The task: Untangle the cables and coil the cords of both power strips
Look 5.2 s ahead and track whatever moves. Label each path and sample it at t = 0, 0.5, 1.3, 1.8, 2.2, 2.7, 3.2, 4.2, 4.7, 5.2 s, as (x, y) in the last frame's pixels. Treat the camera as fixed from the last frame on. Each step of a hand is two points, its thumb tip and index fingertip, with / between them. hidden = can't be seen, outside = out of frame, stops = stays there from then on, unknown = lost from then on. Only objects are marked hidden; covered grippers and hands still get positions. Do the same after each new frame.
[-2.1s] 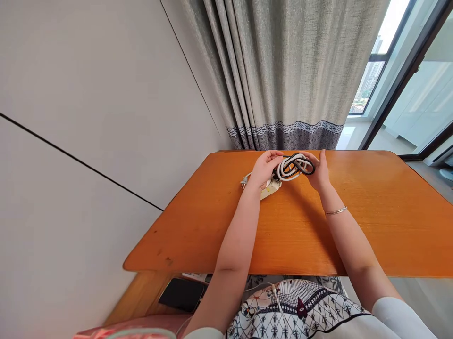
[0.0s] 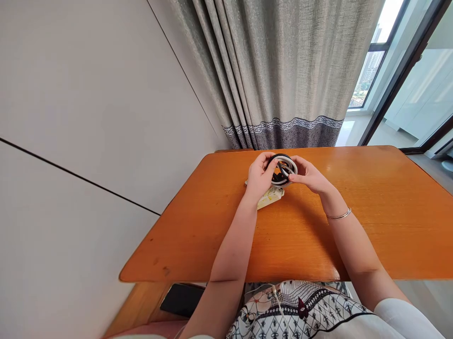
white power strip with white cord: (259, 188) (259, 189) (261, 190) (263, 189) (263, 189) (258, 182) (263, 179) (261, 180) (261, 177) (260, 176)
left hand: (278, 158)/(276, 158) (278, 159)/(276, 157) (284, 167)/(277, 161) (282, 166)/(276, 162) (281, 166)/(276, 160) (278, 171)/(283, 162) (293, 186)/(294, 170) (282, 163)/(279, 162) (289, 178)/(288, 176) (288, 179)/(286, 177)
right hand: (286, 178)/(283, 164) (284, 178)/(283, 163) (283, 179)/(289, 169) (278, 176)/(290, 172) (277, 172)/(293, 173) (293, 167)/(296, 169) (298, 169)/(295, 161) (304, 162)/(305, 162) (318, 158)/(314, 157) (320, 164)/(316, 160)

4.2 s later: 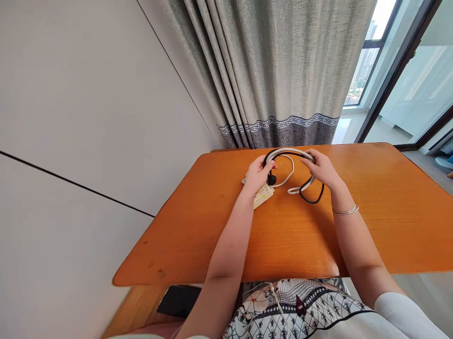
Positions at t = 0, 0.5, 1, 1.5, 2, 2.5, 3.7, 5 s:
cream power strip with black cord: (263, 195) (266, 201) (265, 201) (267, 200) (269, 201) (269, 201) (268, 199) (265, 199)
white power strip with white cord: (256, 179) (256, 175) (256, 175) (256, 176) (258, 176) (260, 177) (261, 177) (267, 175)
left hand: (277, 161)/(274, 161) (284, 176)/(284, 174) (284, 177)/(282, 176) (279, 170)/(279, 171) (287, 182)/(283, 173) (284, 180)/(284, 182) (276, 166)/(274, 165) (264, 157)/(266, 162)
right hand: (300, 159)/(301, 160) (313, 156)/(310, 155) (315, 162)/(312, 158) (311, 164)/(310, 162) (304, 179)/(305, 167) (308, 161)/(305, 158) (341, 145)/(336, 144) (320, 155)/(326, 165)

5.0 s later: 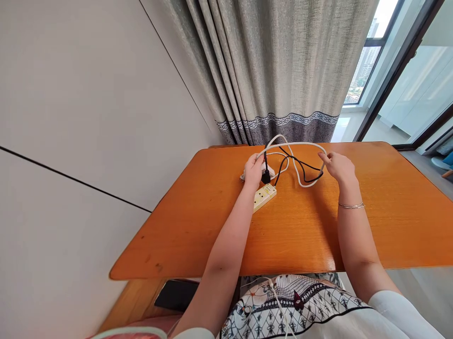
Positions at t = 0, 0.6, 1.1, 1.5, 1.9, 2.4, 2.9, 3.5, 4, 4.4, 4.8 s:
white power strip with white cord: (266, 172) (264, 172) (264, 174) (265, 174) (268, 175) (268, 175) (264, 177) (253, 177) (251, 177) (257, 179) (257, 180)
left hand: (263, 154)/(265, 159) (266, 154)/(264, 162) (259, 155)/(263, 156) (265, 157)/(268, 159) (269, 155)/(266, 165) (280, 168)/(265, 176) (283, 176)/(279, 160) (281, 192)/(277, 166) (284, 184)/(280, 185) (276, 163)/(276, 168) (269, 152)/(269, 156)
right hand: (319, 153)/(324, 163) (318, 144)/(319, 155) (312, 155)/(312, 143) (335, 140)/(335, 120) (338, 136)/(339, 120) (345, 137)/(352, 117) (350, 137)/(357, 117) (335, 139)/(340, 121) (332, 140)/(334, 124) (324, 148)/(328, 128) (313, 159)/(310, 146)

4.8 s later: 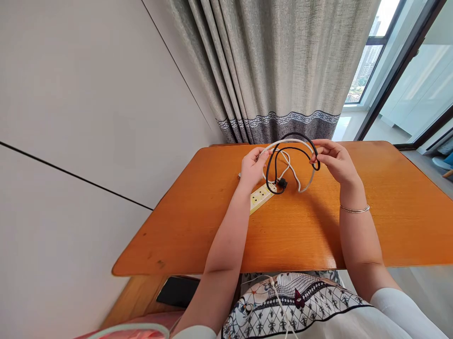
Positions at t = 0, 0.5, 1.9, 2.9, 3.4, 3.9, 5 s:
left hand: (270, 150)/(270, 154) (269, 149)/(269, 154) (297, 173)/(298, 182) (267, 151)/(270, 163) (297, 192)/(305, 186) unknown
right hand: (314, 157)/(311, 144) (306, 157)/(306, 146) (327, 167)/(327, 158) (330, 156)/(328, 146) (330, 156)/(323, 150) (314, 162)/(306, 165) (291, 180)/(294, 179)

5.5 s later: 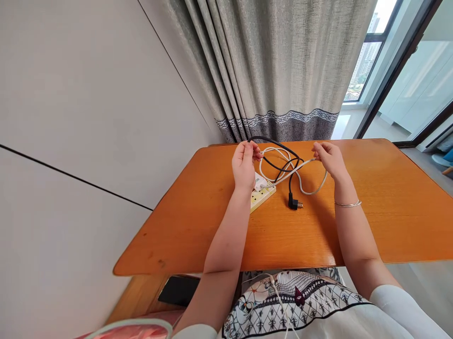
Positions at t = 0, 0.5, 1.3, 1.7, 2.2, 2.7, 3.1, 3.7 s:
cream power strip with black cord: (261, 195) (265, 193) (277, 189) (276, 181) (251, 179) (243, 178) (246, 179) (250, 179)
white power strip with white cord: (259, 182) (251, 192) stops
left hand: (250, 138)/(255, 149) (270, 154)/(274, 156) (288, 170)/(290, 167) (273, 153)/(275, 156) (239, 142)/(241, 147) (214, 132)/(221, 145) (222, 133)/(228, 146) (229, 134)/(232, 146)
right hand: (311, 143)/(312, 155) (296, 164)/(300, 170) (315, 141)/(299, 134) (314, 141)/(302, 136) (293, 163)/(296, 169) (296, 160)/(294, 165) (293, 159)/(290, 171) (320, 146)/(317, 154)

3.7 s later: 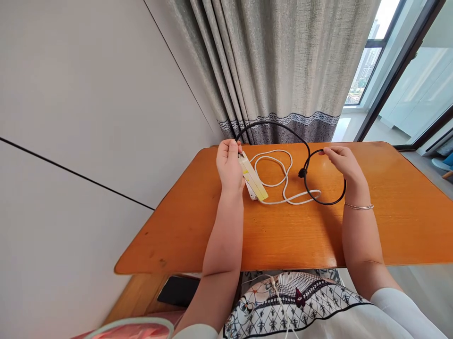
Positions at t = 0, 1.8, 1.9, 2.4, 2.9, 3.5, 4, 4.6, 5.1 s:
cream power strip with black cord: (253, 179) (248, 176) (248, 177) (255, 180) (269, 188) (285, 212) (266, 184) (281, 201) (277, 205)
left hand: (233, 135)/(236, 147) (216, 130)/(225, 144) (218, 129)/(227, 143) (227, 131)/(236, 145) (269, 147)/(268, 157) (291, 171)/(291, 181) (249, 143)/(251, 145) (285, 161)/(285, 165) (294, 167)/(288, 180)

